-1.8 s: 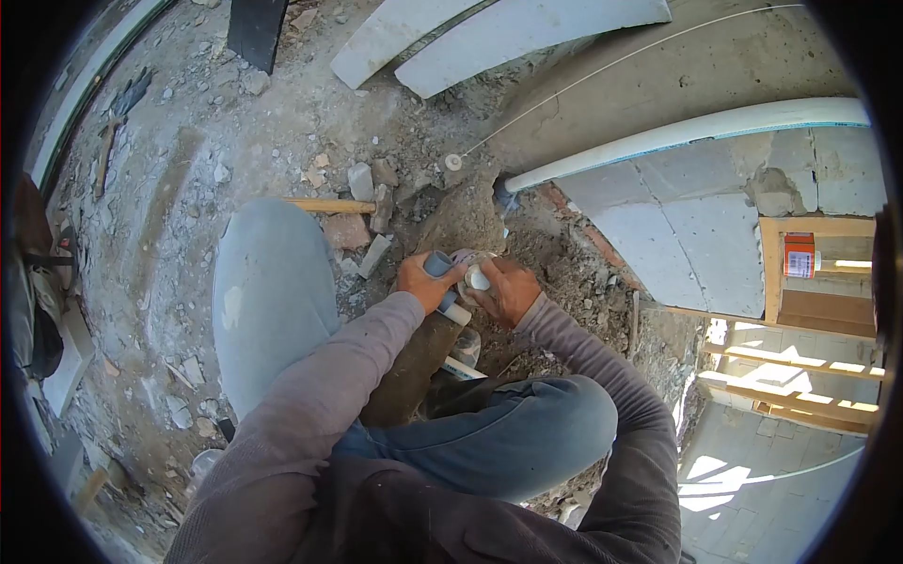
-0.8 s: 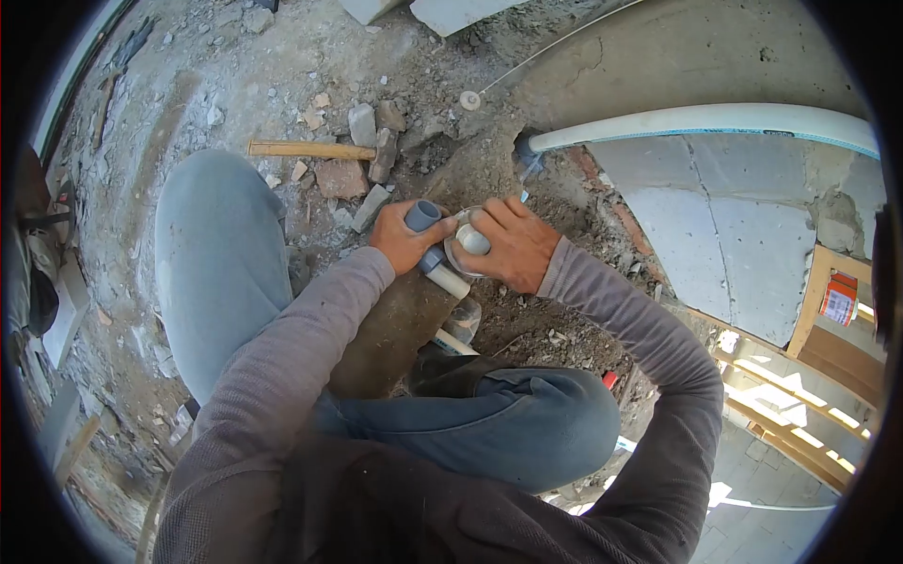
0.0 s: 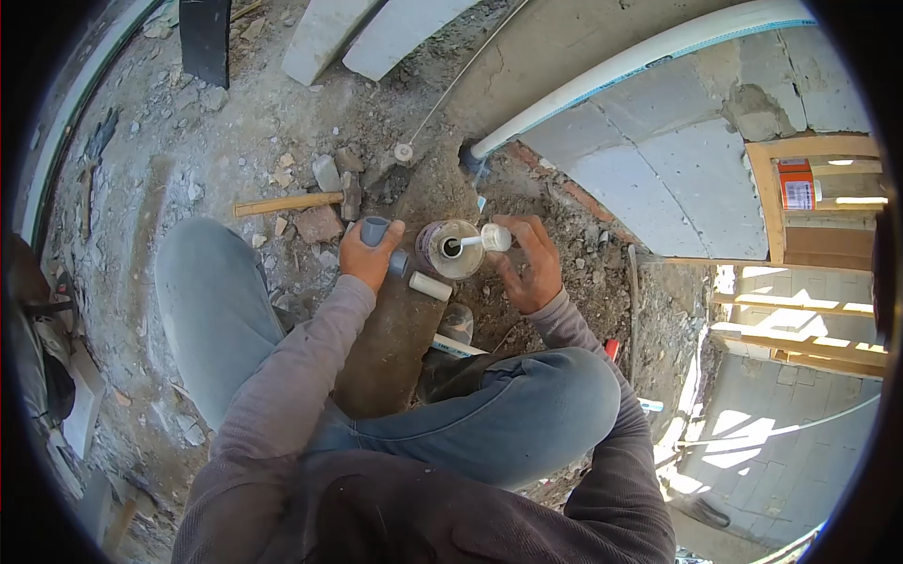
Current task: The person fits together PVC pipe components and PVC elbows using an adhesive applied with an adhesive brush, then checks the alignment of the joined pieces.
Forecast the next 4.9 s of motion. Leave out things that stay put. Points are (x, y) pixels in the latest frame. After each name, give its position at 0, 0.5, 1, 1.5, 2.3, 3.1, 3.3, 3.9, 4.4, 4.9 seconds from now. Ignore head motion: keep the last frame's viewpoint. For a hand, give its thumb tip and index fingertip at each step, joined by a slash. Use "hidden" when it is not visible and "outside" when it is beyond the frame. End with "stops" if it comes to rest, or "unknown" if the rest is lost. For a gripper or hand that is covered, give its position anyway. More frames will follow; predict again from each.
gray PVC elbow: (378, 235) (394, 239) (397, 200) (420, 188) (616, 110) (386, 139) (389, 138) (399, 173) (420, 173) (426, 188)
white cap with adhesive brush: (491, 238) (495, 245) (545, 239) (532, 250) (715, 285) (469, 248) (453, 245) (502, 245) (546, 229) (574, 211)
left hand: (400, 223)/(385, 231) (384, 202)/(397, 211) (388, 163)/(397, 175) (411, 156)/(421, 158) (635, 132)/(602, 10) (376, 110)/(383, 100) (382, 108)/(385, 96) (398, 136)/(400, 137) (407, 157)/(416, 165) (416, 135)/(448, 192)
right hand: (496, 256)/(498, 222) (497, 260)/(507, 229) (548, 257)/(561, 225) (530, 274)/(554, 233) (668, 312)/(754, 291) (478, 267)/(471, 236) (462, 265)/(451, 240) (505, 256)/(509, 237) (549, 247)/(554, 220) (567, 239)/(600, 196)

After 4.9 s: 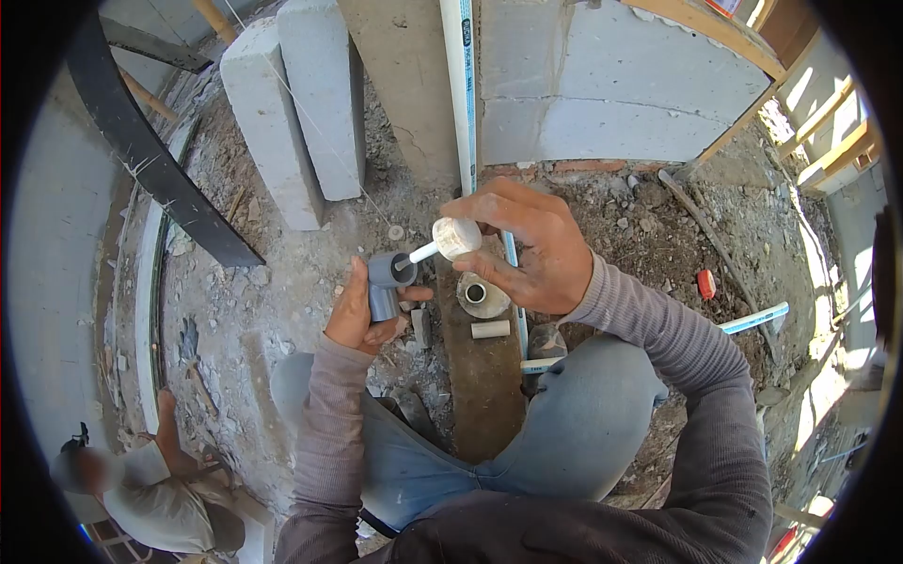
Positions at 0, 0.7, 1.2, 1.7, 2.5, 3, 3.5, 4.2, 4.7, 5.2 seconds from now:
gray PVC elbow: (385, 279) (368, 263) (362, 267) (332, 241) (310, 244) (334, 257) (387, 283) (363, 268) (326, 272) (316, 297)
white cap with adhesive brush: (450, 240) (446, 259) (453, 263) (475, 289) (466, 290) (490, 266) (503, 249) (436, 259) (409, 321) (448, 286)
left hand: (350, 254)/(407, 269) (332, 265)/(375, 248) (351, 292)/(352, 239) (307, 259)/(326, 226) (286, 260)/(308, 236) (307, 247)/(340, 243) (366, 257)/(393, 273) (325, 254)/(367, 239) (275, 278)/(319, 228) (268, 259)/(340, 240)
right hand: (471, 259)/(456, 213) (473, 281)/(438, 236) (476, 285)/(452, 242) (490, 299)/(466, 279) (478, 305)/(459, 284) (498, 278)/(489, 250) (510, 253)/(502, 234) (456, 288)/(433, 238) (437, 348)/(409, 303) (472, 323)/(453, 252)

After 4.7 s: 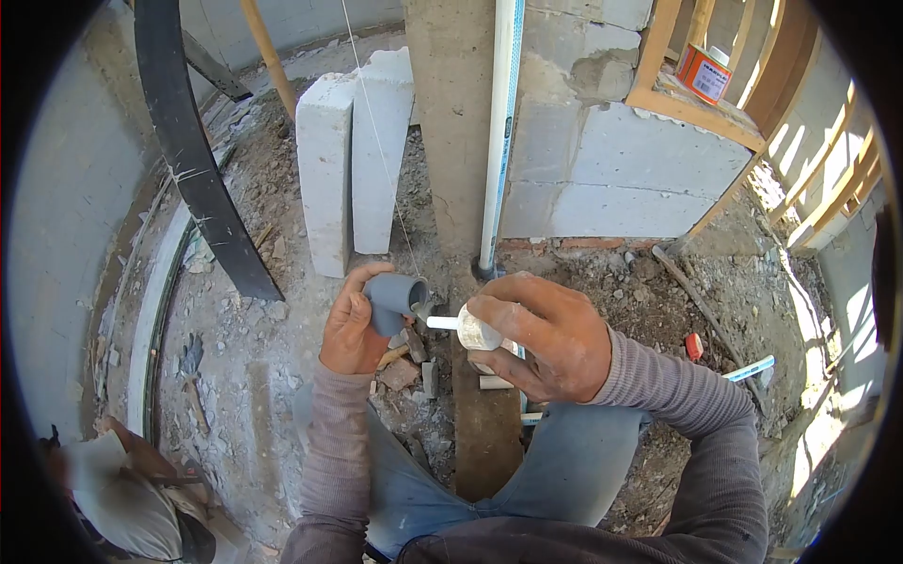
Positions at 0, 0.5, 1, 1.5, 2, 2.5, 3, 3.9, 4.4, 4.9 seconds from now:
gray PVC elbow: (392, 298) (397, 308) (403, 311) (405, 305) (406, 302) (408, 303) (360, 307) (350, 314) (359, 310) (393, 305)
white cap with adhesive brush: (473, 326) (502, 303) (518, 320) (511, 331) (497, 323) (504, 294) (498, 334) (488, 344) (494, 332) (465, 286)
left hand: (354, 292)/(387, 264) (376, 270)/(415, 272) (355, 256)/(408, 297) (375, 245)/(416, 279) (391, 252)/(424, 286) (394, 262)/(422, 299) (338, 288)/(351, 280) (328, 294)/(335, 285) (333, 295)/(343, 271) (367, 287)/(381, 270)
right hand: (486, 351)/(480, 309) (512, 333)/(510, 279) (527, 346)/(529, 296) (525, 362)/(524, 322) (522, 354)/(511, 312) (526, 323)/(512, 293) (508, 345)/(491, 325) (498, 356)/(483, 337) (504, 343)/(490, 317) (474, 308)/(462, 264)

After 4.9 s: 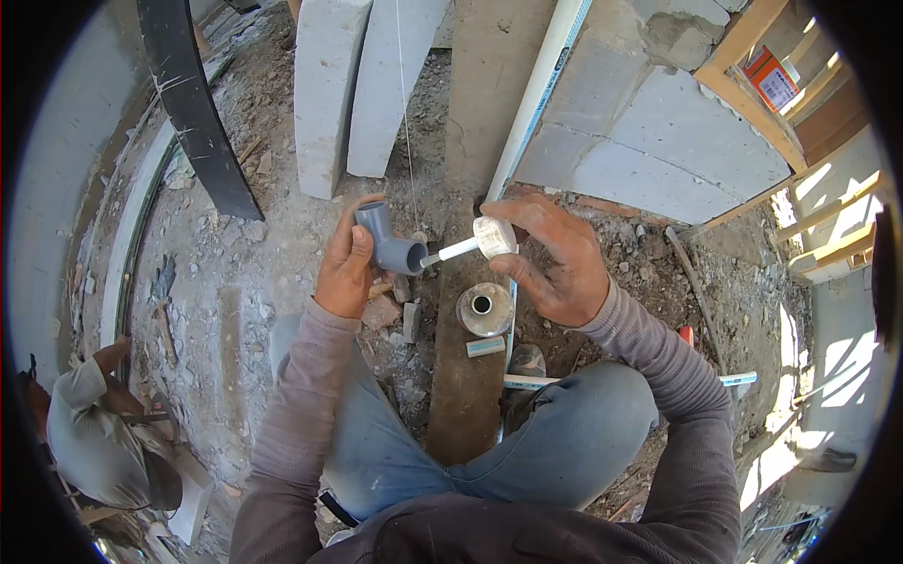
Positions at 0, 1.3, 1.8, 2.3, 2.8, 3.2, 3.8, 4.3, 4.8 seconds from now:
gray PVC elbow: (387, 244) (286, 184) (236, 186) (325, 214) (340, 221) (338, 206) (374, 169) (254, 239) (270, 232)
white cap with adhesive brush: (488, 238) (561, 371) (682, 452) (768, 453) (674, 471) (740, 384) (771, 419) (735, 508) (618, 486)
left hand: (358, 219)/(377, 199) (241, 265)/(164, 121) (101, 292)/(136, 79) (275, 71)/(343, 154) (333, 92)/(357, 177) (348, 87)/(365, 172) (305, 23)/(396, 114) (317, 322)/(161, 200) (348, 295)/(172, 225)
right hand: (494, 267)/(491, 209) (548, 396)/(639, 359) (607, 463)/(781, 468) unknown

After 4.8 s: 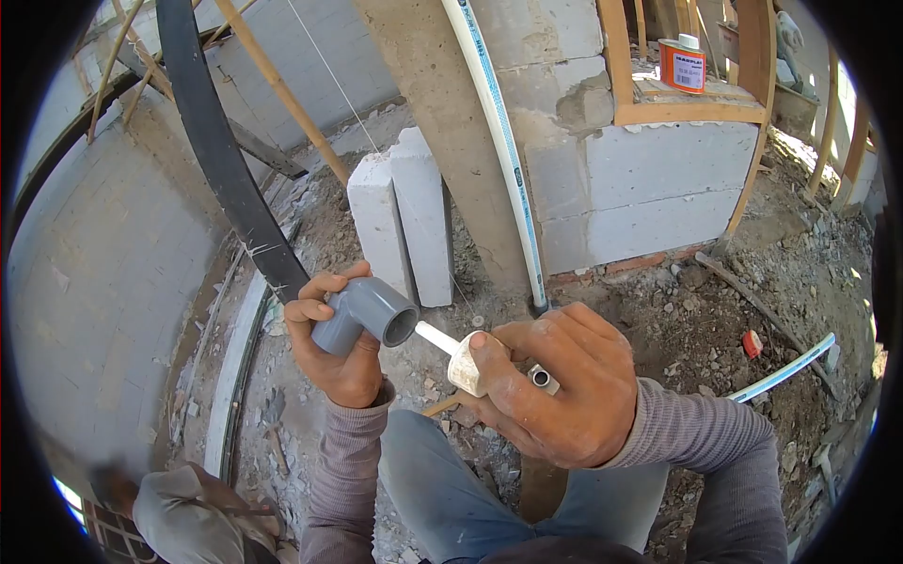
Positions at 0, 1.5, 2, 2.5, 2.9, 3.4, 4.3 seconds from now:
gray PVC elbow: (364, 310) (431, 320) (439, 325) (476, 347) (496, 341) (525, 345) (524, 344)
white cap with adhesive brush: (468, 361) (537, 375) (549, 333) (506, 322) (569, 316) (596, 336) (571, 342)
left hand: (391, 328)/(330, 311) (441, 333)/(423, 312) (431, 324)/(432, 314) (462, 333)/(474, 345) (489, 338)/(491, 341) (521, 349)/(512, 344) (570, 423)/(562, 406)
right hand: (488, 383)/(485, 347) (546, 384)/(533, 375) (555, 343)/(547, 323) (514, 337)/(504, 309) (575, 321)/(571, 308) (607, 333)/(601, 328) (576, 352)/(572, 333)

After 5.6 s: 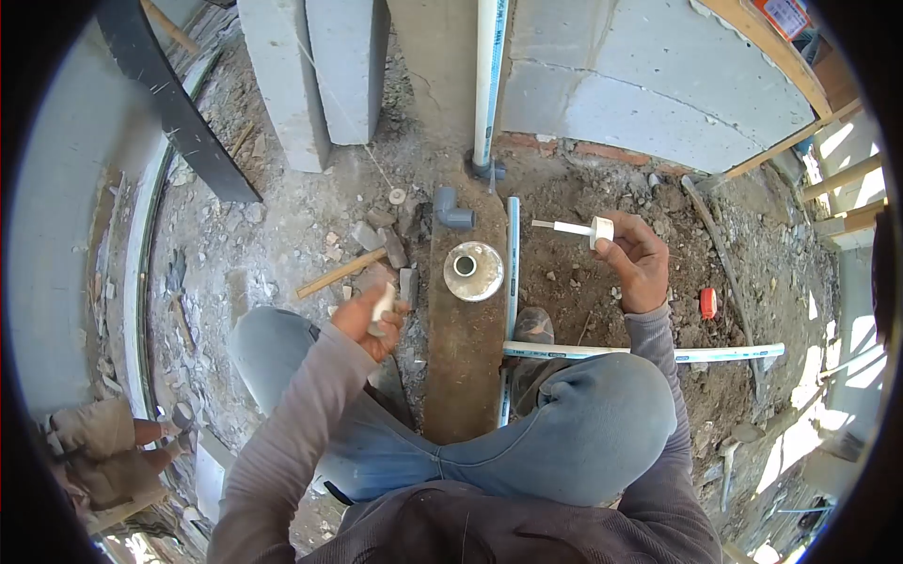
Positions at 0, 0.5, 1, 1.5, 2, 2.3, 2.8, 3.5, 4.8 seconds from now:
white cap with adhesive brush: (593, 231) (475, 260) (463, 264) (471, 257) (481, 249) (499, 218) (402, 137) (390, 164) (473, 248)
short white PVC pipe piece: (382, 306) (332, 273) (278, 233) (347, 228) (291, 191) (319, 183) (332, 193) stops
left hand: (411, 303)/(398, 296) (253, 351)/(246, 346) (260, 232)/(248, 206) (323, 214)/(340, 216) (266, 199)/(271, 176) (302, 195)/(293, 171) (319, 212)/(306, 180) (312, 206)/(307, 181) (305, 192)/(315, 187)
right hand: (598, 244)/(602, 219) (489, 272)/(472, 244) (475, 286)/(454, 264) (492, 274)/(454, 250) (495, 263)/(479, 233) (509, 228)/(497, 201) (410, 156)/(405, 108) (400, 195)/(392, 137) (485, 263)/(461, 229)

